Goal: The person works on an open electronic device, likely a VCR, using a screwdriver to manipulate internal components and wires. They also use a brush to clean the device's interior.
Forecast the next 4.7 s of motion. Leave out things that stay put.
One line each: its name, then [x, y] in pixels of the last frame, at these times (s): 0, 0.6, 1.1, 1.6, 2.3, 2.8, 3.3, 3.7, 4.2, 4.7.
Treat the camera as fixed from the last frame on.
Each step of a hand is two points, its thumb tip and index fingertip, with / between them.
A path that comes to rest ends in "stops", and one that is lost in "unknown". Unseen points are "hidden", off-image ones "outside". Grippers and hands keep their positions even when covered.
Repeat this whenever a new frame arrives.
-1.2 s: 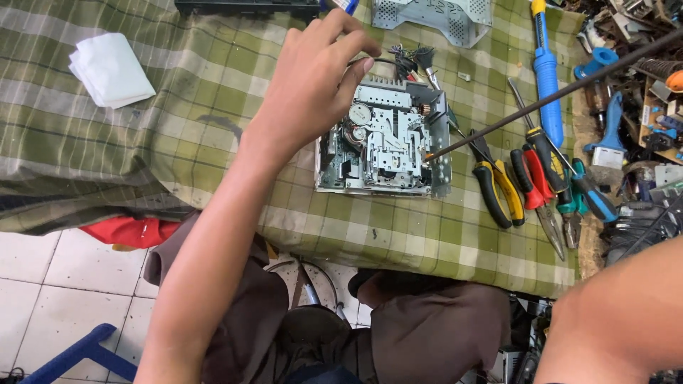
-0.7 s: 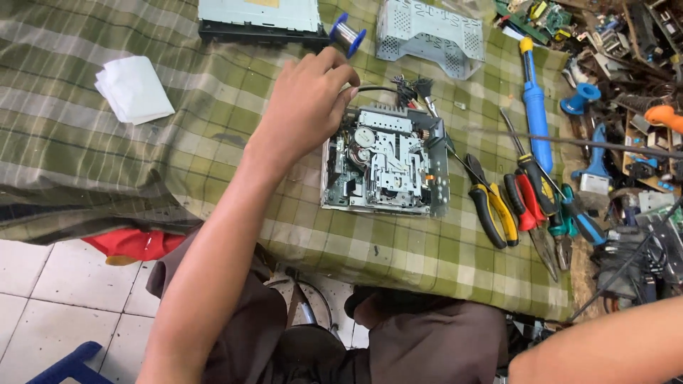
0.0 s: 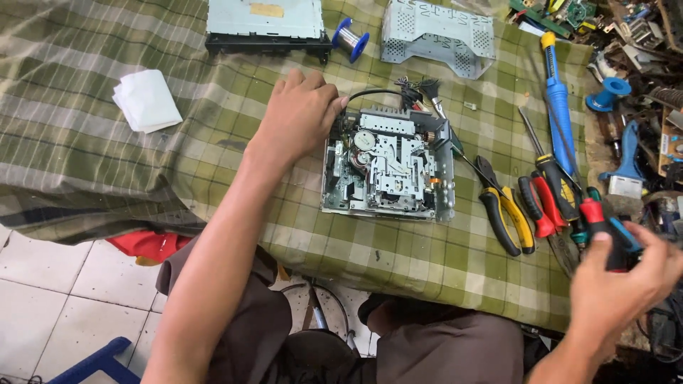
open metal cassette player chassis with wires: [387, 165] [391, 170] [405, 168] [389, 166] [389, 166] [405, 162] [415, 166] [404, 169] [396, 172] [396, 172]
left hand: [345, 102]/[330, 102] [392, 74]/[378, 92] [320, 134]/[331, 141] [270, 177]/[271, 172] [344, 150]/[311, 157] [366, 162]/[345, 182] [415, 102]/[367, 97] [372, 117]/[339, 137] [355, 190]/[335, 166] [369, 219]/[363, 181]
right hand: [596, 239]/[617, 232] [448, 223]/[453, 230] [471, 150]/[473, 156] [464, 149]/[465, 143] [452, 184]/[459, 180] [454, 226]/[456, 229] [463, 210]/[472, 257] [461, 185]/[473, 209] [419, 232]/[438, 193] [409, 232]/[441, 200]

